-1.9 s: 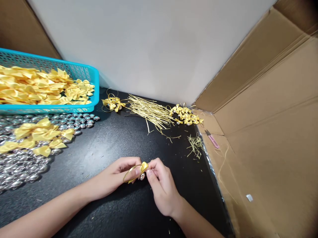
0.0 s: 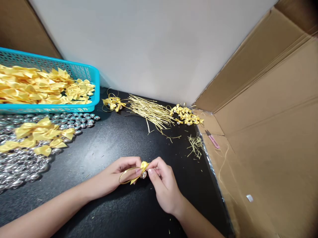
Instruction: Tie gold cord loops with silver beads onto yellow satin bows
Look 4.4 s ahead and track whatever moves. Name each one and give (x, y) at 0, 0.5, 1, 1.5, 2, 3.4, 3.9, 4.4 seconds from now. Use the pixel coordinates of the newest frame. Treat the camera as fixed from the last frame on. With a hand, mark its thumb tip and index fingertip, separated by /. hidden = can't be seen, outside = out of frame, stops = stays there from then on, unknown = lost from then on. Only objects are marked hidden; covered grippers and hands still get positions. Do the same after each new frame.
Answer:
yellow satin bow with gold cord loop and silver bead: (142, 169) (142, 171) (142, 171) (142, 172) (143, 169) (145, 170) (144, 166) (140, 160)
left hand: (145, 170)/(138, 180) (144, 173)/(136, 181) (144, 173)/(137, 183) (144, 175)/(137, 184) (144, 168)/(137, 179) (147, 167)/(138, 179) (146, 165)/(137, 177) (143, 159)/(135, 169)
right hand: (149, 169)/(146, 175) (148, 171)/(146, 177) (148, 172)/(145, 177) (152, 174)/(147, 180) (149, 171)/(147, 165) (149, 168)/(143, 167) (150, 168)/(144, 175) (164, 172)/(161, 176)

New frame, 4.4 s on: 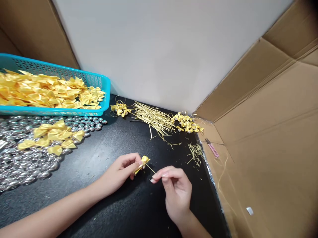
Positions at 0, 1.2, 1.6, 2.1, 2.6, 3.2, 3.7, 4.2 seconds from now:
yellow satin bow with gold cord loop and silver bead: (143, 163) (141, 157) (141, 158) (143, 159) (144, 171) (145, 167) stops
left hand: (146, 163)/(138, 173) (144, 157)/(137, 165) (144, 156)/(139, 165) (146, 157)/(139, 170) (149, 169)/(140, 180) (147, 172)/(147, 164) (147, 168)/(148, 165) (147, 169)/(142, 169)
right hand: (165, 176)/(163, 179) (174, 174)/(174, 168) (176, 190)/(173, 183) (163, 163)/(161, 164) (149, 169)/(145, 170) (151, 166)/(149, 168) stops

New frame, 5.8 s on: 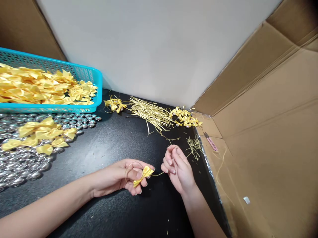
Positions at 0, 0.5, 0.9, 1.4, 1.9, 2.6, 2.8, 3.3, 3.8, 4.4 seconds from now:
yellow satin bow with gold cord loop and silver bead: (144, 175) (141, 167) (140, 166) (142, 163) (142, 161) (145, 161) stops
left hand: (145, 177)/(153, 171) (145, 167)/(143, 170) (143, 167)/(141, 170) (146, 162)/(144, 166) (149, 168)/(146, 165) (148, 168)/(150, 163) (148, 168)/(150, 164) (148, 163)/(150, 165) (148, 163)/(149, 164) (148, 161)/(151, 162)
right hand: (173, 148)/(169, 151) (173, 150)/(170, 155) (182, 146)/(178, 150) (180, 149)/(174, 148) (173, 152)/(166, 152) (158, 163)/(153, 161) (155, 166)/(153, 169) (151, 170)/(147, 175) (150, 170)/(144, 172) (152, 169)/(146, 172)

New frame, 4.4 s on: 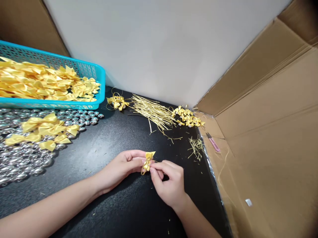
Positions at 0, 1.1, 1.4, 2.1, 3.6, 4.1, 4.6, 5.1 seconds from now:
left hand: (150, 160)/(153, 161) (149, 159)/(147, 159) (151, 162)/(147, 160) (149, 162)/(145, 163) (150, 163)/(146, 165) (149, 162)/(145, 165) (149, 159)/(145, 161) (150, 161)/(145, 160)

